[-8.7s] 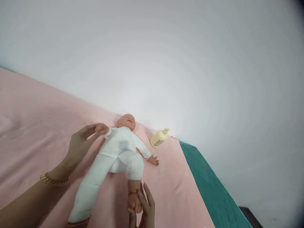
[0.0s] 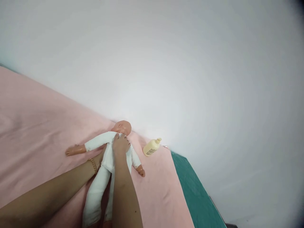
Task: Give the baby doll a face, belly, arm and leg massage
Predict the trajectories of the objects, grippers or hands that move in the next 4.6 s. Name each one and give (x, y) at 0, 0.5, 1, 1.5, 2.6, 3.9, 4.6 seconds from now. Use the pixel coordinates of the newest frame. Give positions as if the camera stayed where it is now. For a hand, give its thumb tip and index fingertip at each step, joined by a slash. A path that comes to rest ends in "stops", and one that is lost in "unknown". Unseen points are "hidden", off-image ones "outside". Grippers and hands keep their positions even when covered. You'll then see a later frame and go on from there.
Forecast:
right hand: (119, 134)/(124, 133) (136, 150)/(136, 145) (136, 162)/(130, 162) (127, 165)/(120, 170) (123, 164)/(118, 164) (133, 150)/(128, 146) (126, 146)/(121, 144)

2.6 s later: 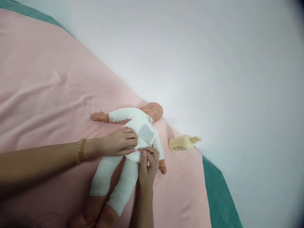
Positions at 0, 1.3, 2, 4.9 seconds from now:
left hand: (136, 149)/(134, 149) (147, 141)/(152, 132) (148, 133)/(147, 130) unknown
right hand: (145, 152)/(139, 150) (160, 142)/(155, 135) (152, 133)/(147, 129) (141, 144)/(133, 145)

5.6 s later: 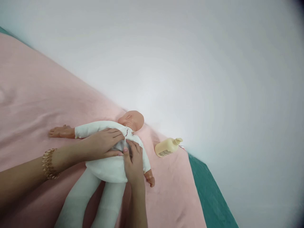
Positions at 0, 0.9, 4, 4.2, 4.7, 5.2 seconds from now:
left hand: (123, 151)/(124, 142) (124, 150)/(124, 138) (112, 158)/(112, 162) (116, 147)/(117, 150) (122, 150)/(124, 141) (122, 150)/(124, 139)
right hand: (126, 147)/(126, 140) (126, 143)/(125, 137) (124, 161)/(116, 162) (129, 152)/(123, 153) (128, 146)/(126, 141) (126, 144)/(124, 139)

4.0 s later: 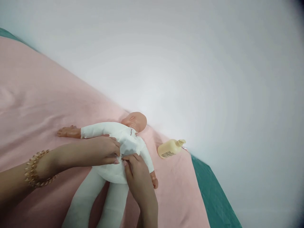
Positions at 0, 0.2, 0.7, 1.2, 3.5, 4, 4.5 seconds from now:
left hand: (116, 158)/(117, 162) (120, 148)/(121, 151) (126, 151)/(127, 142) (126, 151)/(128, 140) unknown
right hand: (128, 162)/(120, 162) (133, 152)/(127, 154) (131, 147)/(130, 142) (129, 145)/(127, 140) (131, 172)/(117, 165) (133, 166)/(120, 160) (134, 159)/(124, 156)

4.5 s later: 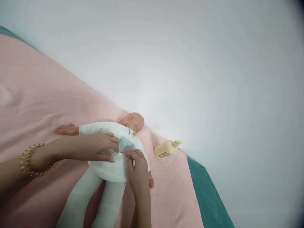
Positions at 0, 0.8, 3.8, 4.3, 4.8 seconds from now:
left hand: (115, 156)/(116, 153) (124, 146)/(126, 137) (110, 165)/(110, 170) unknown
right hand: (131, 159)/(121, 155) (126, 145)/(128, 138) (128, 167)/(113, 164) (131, 162)/(118, 157) (130, 158)/(118, 156)

